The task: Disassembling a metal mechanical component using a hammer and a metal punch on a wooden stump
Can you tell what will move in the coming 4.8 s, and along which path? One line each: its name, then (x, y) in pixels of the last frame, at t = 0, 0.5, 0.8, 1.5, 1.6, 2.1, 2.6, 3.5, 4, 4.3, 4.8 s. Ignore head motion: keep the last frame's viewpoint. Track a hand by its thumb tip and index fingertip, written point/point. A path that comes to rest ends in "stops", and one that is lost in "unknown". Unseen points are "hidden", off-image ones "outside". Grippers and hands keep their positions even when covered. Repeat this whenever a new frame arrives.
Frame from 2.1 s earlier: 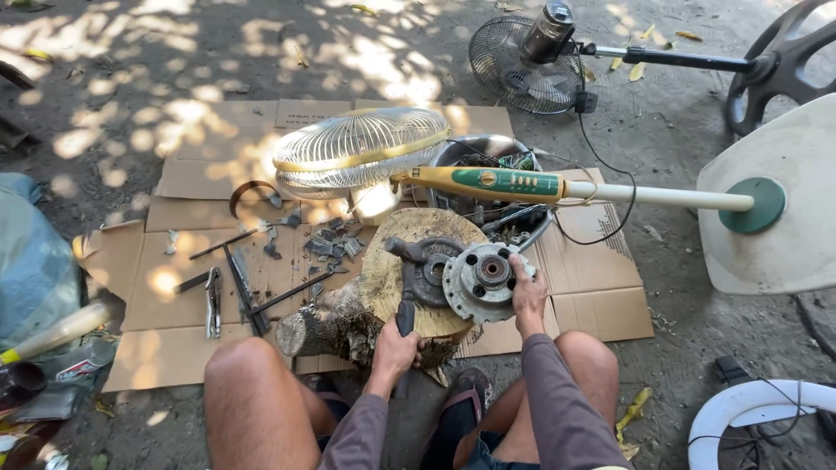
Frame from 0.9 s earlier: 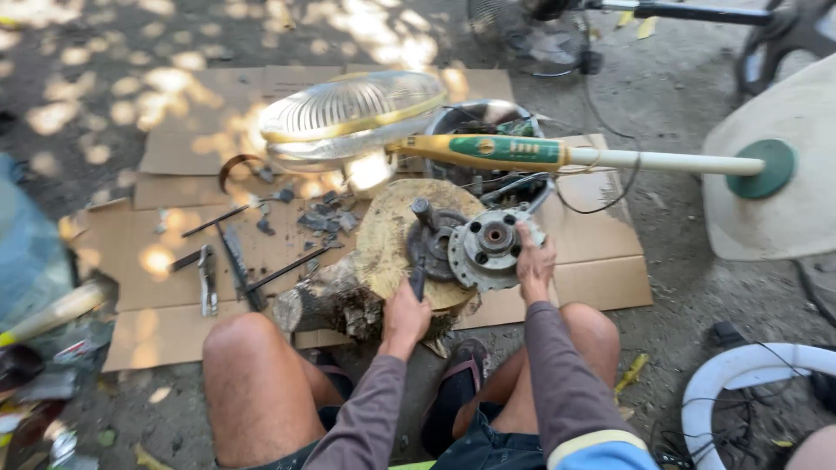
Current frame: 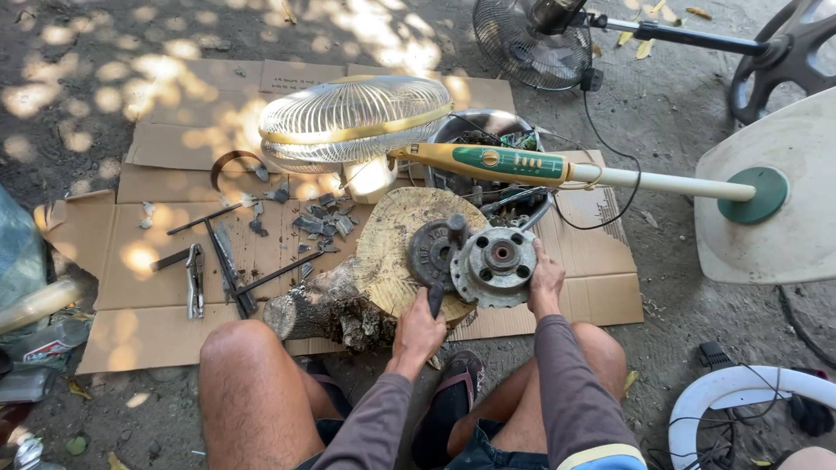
ball-peen hammer with dark handle: (443, 272) (213, 225) (419, 267) (412, 281) (410, 277) (409, 272) (418, 252) (406, 270) (429, 256) (208, 141) (419, 267)
round gray metal hub housing: (496, 265) (491, 264) (487, 271) (491, 267) (488, 265) (470, 264) (474, 259) (484, 261) (483, 257) (485, 264) (481, 268)
left hand: (440, 311)/(433, 297) (408, 181)/(361, 183) (414, 317)/(414, 303) (418, 326)/(410, 319) (416, 322)/(409, 316) (418, 305)/(408, 312) (430, 289)/(425, 291) (414, 317)/(407, 314) (437, 301)/(432, 302) (403, 189)/(382, 166) (425, 316)/(419, 310)
right hand: (529, 238)/(527, 261) (535, 244)/(525, 261) (523, 241)/(520, 262) (524, 239)/(522, 261) (506, 262)/(520, 254) (504, 236)/(503, 259) (511, 233)/(509, 258) (520, 237)/(522, 260) (521, 233)/(518, 255) (521, 238)/(520, 263) (523, 267)/(520, 253)

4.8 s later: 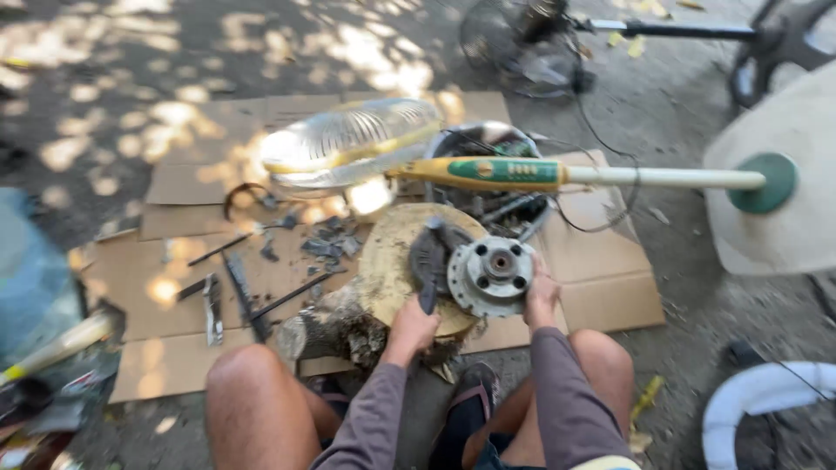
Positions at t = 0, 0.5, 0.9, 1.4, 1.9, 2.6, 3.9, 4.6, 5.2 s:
ball-peen hammer with dark handle: (430, 274) (433, 285) (425, 296) (434, 302) stops
round gray metal hub housing: (494, 274) (503, 266) (491, 263) (501, 270) (505, 266) (510, 249) (503, 260) (518, 265) (529, 264)
left hand: (436, 322)/(432, 317) (432, 326)/(426, 319) (430, 340)/(428, 341) (441, 340)/(436, 331) (444, 336)/(435, 334) (442, 339)/(435, 331) (442, 337)/(429, 326) (437, 320)/(438, 331) (440, 319)/(441, 329)
right hand: (535, 271)/(532, 258) (541, 248)/(536, 269) (532, 241)/(531, 258) (544, 249)/(537, 257) (547, 252)/(547, 266) (551, 227)/(545, 224) (624, 261)/(564, 226) (537, 256)/(544, 250) (557, 240)/(567, 244)

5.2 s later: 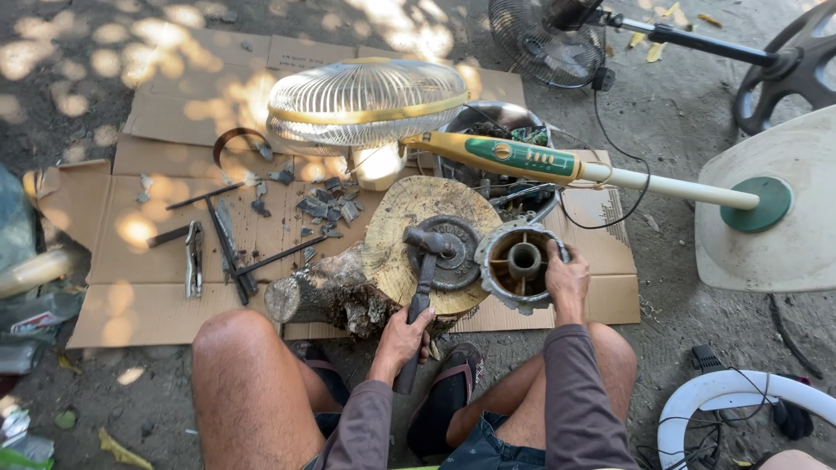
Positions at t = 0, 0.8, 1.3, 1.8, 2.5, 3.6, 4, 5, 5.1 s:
ball-peen hammer with dark handle: (422, 291) (444, 284) (447, 284) (442, 275) (403, 249) (442, 287) (424, 290) (400, 275) (402, 274)
round gray metal hub housing: (520, 264) (513, 265) (510, 269) (506, 256) (500, 258) (507, 263) (510, 270) (520, 271) (519, 271)
left hand: (430, 311)/(428, 321) (450, 313)/(442, 305) (455, 316)/(447, 314) (446, 309)/(431, 298) (453, 277)/(444, 281) (447, 320)/(438, 316) (432, 320)/(427, 326) (413, 311)/(407, 308) (414, 313)/(408, 307)
right hand: (552, 244)/(559, 248) (542, 258)/(551, 251) (539, 263)/(544, 260) (538, 246)/(542, 246) (531, 245)/(537, 240) (534, 257)/(540, 256) (536, 260)/(544, 259) (550, 266)/(557, 265) (547, 264)/(555, 264)

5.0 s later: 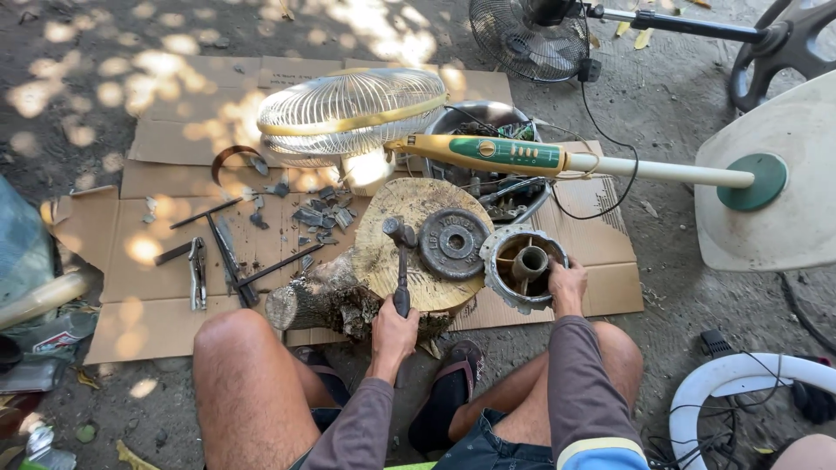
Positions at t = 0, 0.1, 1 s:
round gray metal hub housing: (524, 266) (522, 266) (507, 264)
left hand: (416, 312)/(411, 309) (417, 314)/(411, 309) (520, 262)/(507, 254)
right hand: (552, 259)/(561, 257) (549, 257)/(558, 256) (538, 255)/(543, 261)

